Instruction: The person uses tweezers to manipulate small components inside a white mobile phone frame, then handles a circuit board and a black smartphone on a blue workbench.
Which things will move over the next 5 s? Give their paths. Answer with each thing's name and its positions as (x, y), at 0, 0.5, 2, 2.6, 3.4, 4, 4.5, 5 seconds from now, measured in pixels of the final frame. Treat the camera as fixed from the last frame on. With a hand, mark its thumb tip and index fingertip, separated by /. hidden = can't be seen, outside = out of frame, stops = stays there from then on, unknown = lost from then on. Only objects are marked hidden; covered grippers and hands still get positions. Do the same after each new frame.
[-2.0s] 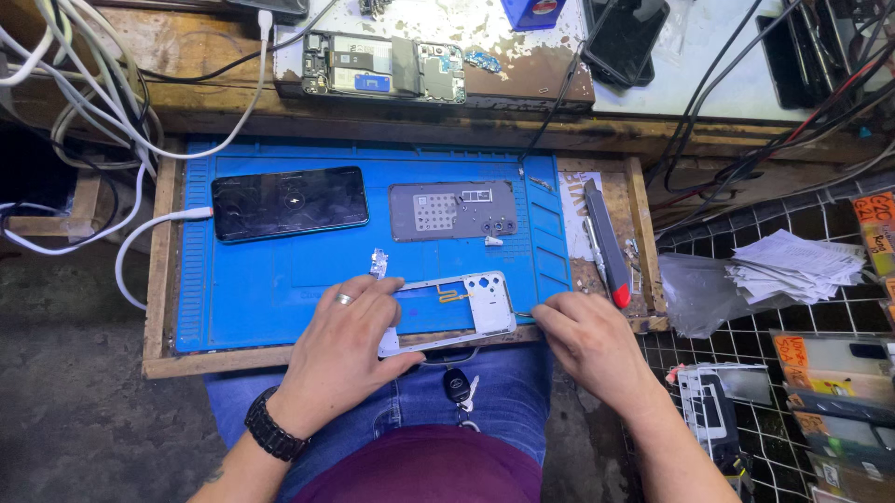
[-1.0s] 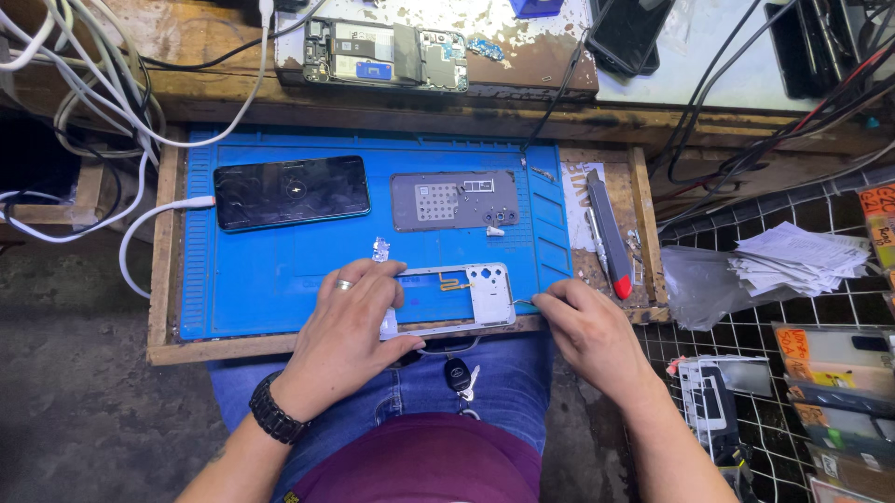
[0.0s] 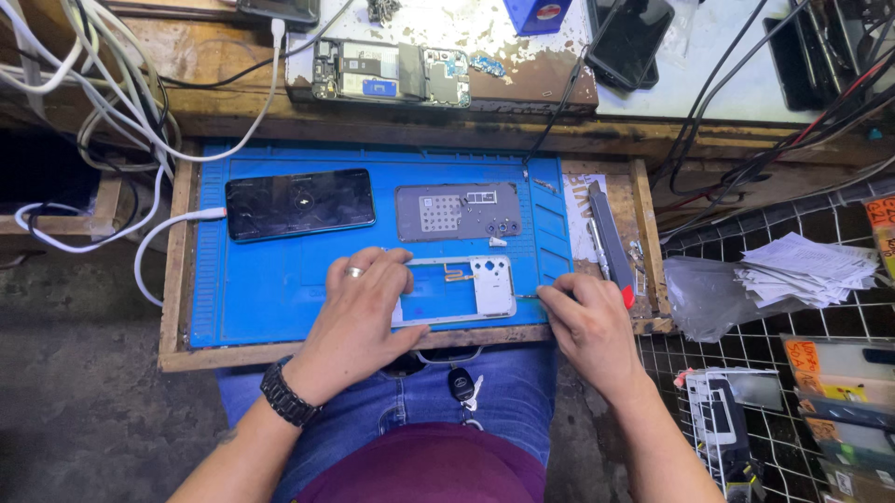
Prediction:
left hand: (420, 331)/(403, 290) (415, 323)/(412, 272) (405, 323)/(407, 277) stops
right hand: (550, 311)/(541, 290) (553, 308)/(538, 285) (546, 300)/(535, 282) (541, 301)/(539, 286) (546, 298)/(535, 279) (541, 292)/(540, 281) stops

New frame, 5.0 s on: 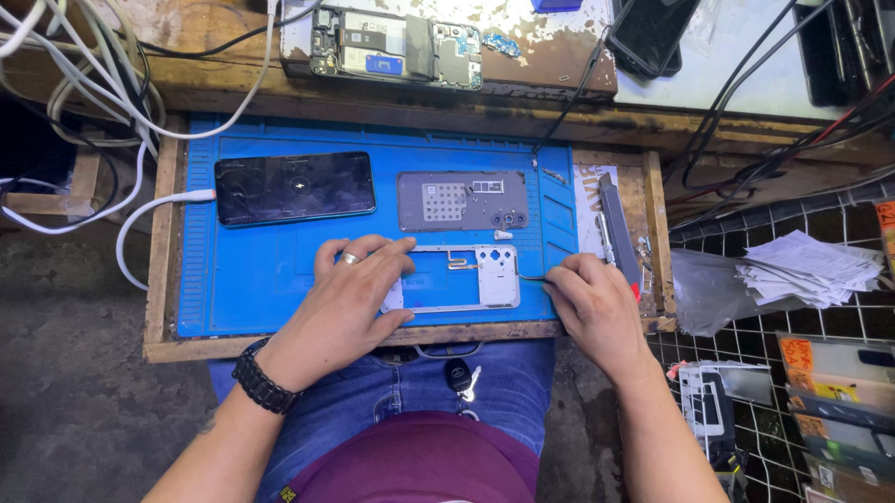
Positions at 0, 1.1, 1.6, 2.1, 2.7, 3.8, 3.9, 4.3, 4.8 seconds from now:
right hand: (547, 291)/(549, 274) (553, 288)/(547, 269) (550, 287)/(550, 272) (551, 285)/(548, 272) (552, 287)/(546, 266) (555, 283)/(551, 265) (557, 281)/(550, 263) stops

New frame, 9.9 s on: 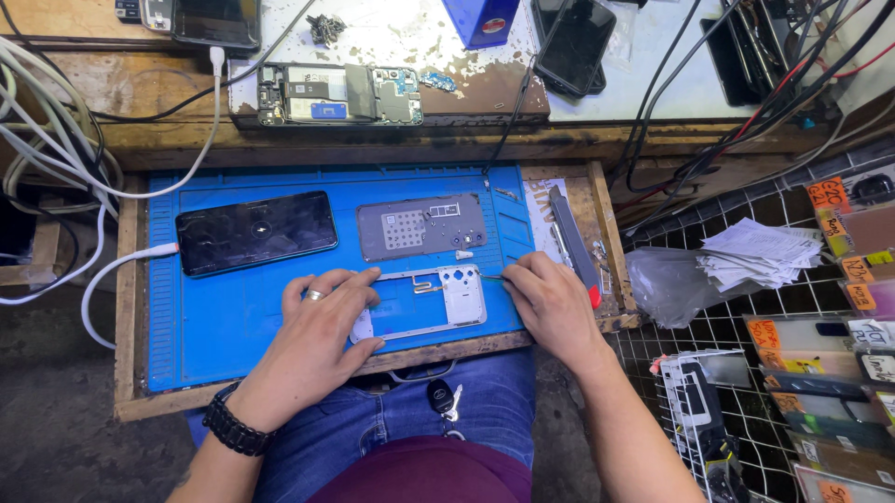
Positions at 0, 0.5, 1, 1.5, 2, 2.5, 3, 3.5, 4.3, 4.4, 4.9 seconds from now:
dark metal tweezers: (503, 278) (507, 276) (477, 325) (442, 405) (488, 386) (496, 281) (477, 279) (472, 278) (448, 378) (448, 382) (538, 331)
left hand: (377, 343)/(373, 305) (378, 344)/(374, 304) (402, 348)/(398, 308) (420, 402)/(421, 386) (325, 360)/(319, 354) (417, 424)/(423, 406) (371, 319)/(365, 284) (378, 325)/(372, 290) (419, 385)/(423, 367) (416, 396)/(422, 377) (411, 425)/(373, 427)
right hand: (506, 286)/(506, 272) (508, 284)/(509, 268) (482, 336)/(478, 315) (450, 417)/(430, 405) (489, 396)/(473, 378) (496, 288)/(492, 270) (486, 292)/(477, 272) (482, 291)/(474, 273) (456, 387)/(444, 373) (460, 395)/(446, 381) (536, 335)/(532, 319)

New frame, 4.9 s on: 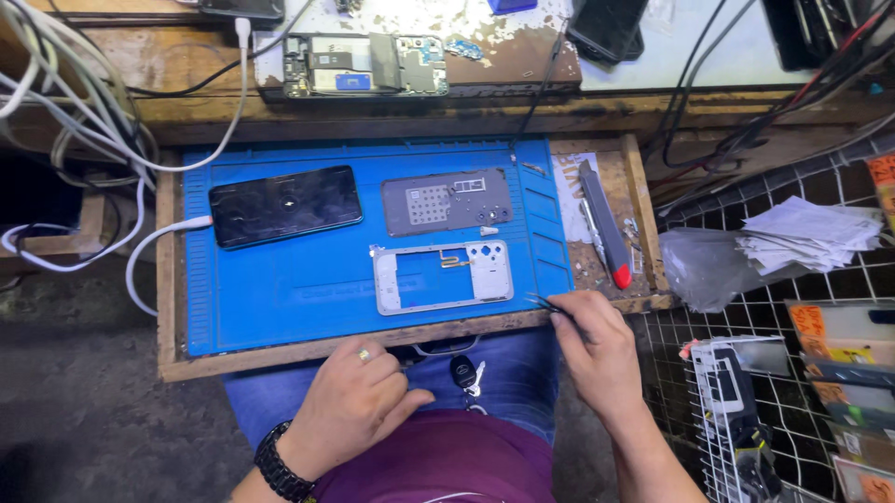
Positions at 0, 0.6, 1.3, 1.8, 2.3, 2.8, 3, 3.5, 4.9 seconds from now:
dark metal tweezers: (559, 312) (537, 300) (529, 301) (528, 301) (527, 302) stops
left hand: (428, 400)/(390, 401) (415, 312)/(402, 263) (418, 319)/(403, 272) (418, 320)/(403, 277) (418, 322)/(401, 280) stops
right hand: (558, 315)/(554, 299) (550, 313)/(541, 299) (542, 316)/(531, 299) (542, 316)/(528, 299) (540, 317)/(529, 299) stops

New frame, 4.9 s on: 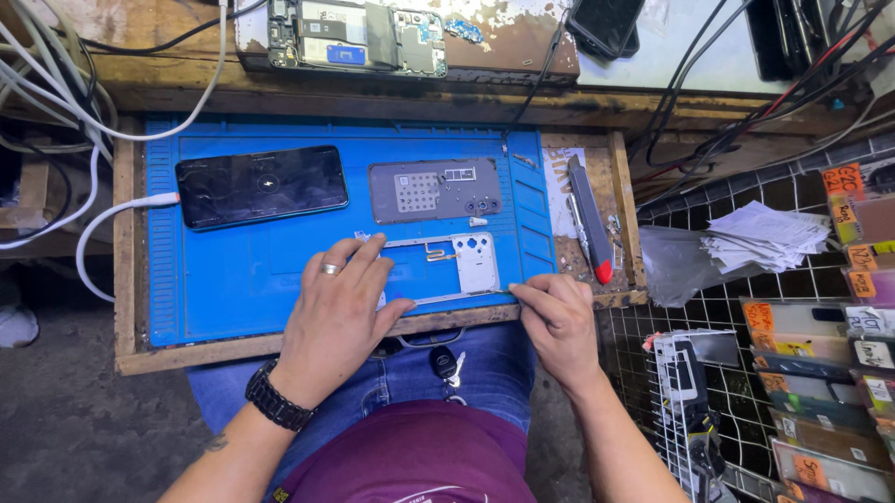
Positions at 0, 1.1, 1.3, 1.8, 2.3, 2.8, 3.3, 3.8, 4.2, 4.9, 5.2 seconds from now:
white phone frame: (431, 271) (429, 269) (429, 266) (430, 267) (431, 268) (430, 267) (430, 267) (433, 268) (435, 271) (434, 271) (441, 236)
dark metal tweezers: (512, 291) (547, 342) (539, 328) (530, 327) (534, 326) (510, 332) (509, 342) (523, 336) (519, 330) (535, 313) (582, 301)
left hand: (406, 307)/(387, 265) (404, 307)/(385, 261) (403, 304)/(384, 261) (403, 305)/(386, 261) (404, 304)/(385, 263) (406, 304)/(387, 263) (405, 305)/(386, 263) (406, 307)/(389, 262) (411, 314)/(396, 251) (396, 267)/(409, 238) (381, 250)/(388, 229)
right hand: (523, 305)/(514, 288) (524, 328)/(524, 300) (521, 318)/(529, 301) (511, 317)/(519, 308) (513, 311)/(516, 307) (496, 325)/(501, 314) (500, 345)/(501, 318) (513, 349)/(518, 314) (525, 339)/(518, 318) (540, 325)/(539, 298) (569, 326)/(569, 283)

